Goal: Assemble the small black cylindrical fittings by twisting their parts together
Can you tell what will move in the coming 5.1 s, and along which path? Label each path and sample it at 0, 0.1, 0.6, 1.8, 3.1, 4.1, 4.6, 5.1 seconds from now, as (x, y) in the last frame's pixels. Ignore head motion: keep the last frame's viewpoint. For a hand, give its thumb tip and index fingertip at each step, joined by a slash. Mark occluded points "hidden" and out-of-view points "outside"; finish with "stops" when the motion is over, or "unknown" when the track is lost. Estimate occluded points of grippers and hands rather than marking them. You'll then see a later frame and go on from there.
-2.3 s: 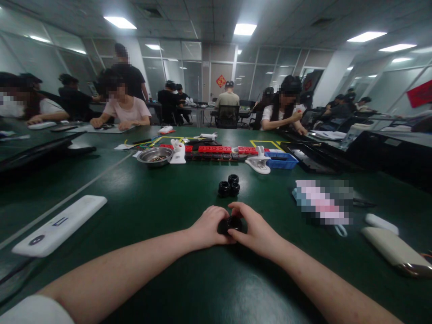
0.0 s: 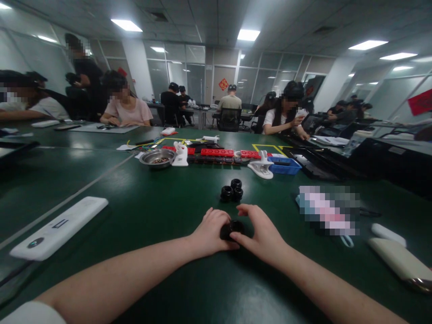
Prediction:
right hand: (236, 233)/(236, 211) (236, 233)/(236, 215) (236, 235)/(236, 211) (240, 236)/(241, 204) (238, 231)/(241, 208) (240, 234)/(240, 209) (242, 238)/(238, 209) (242, 239)/(237, 209)

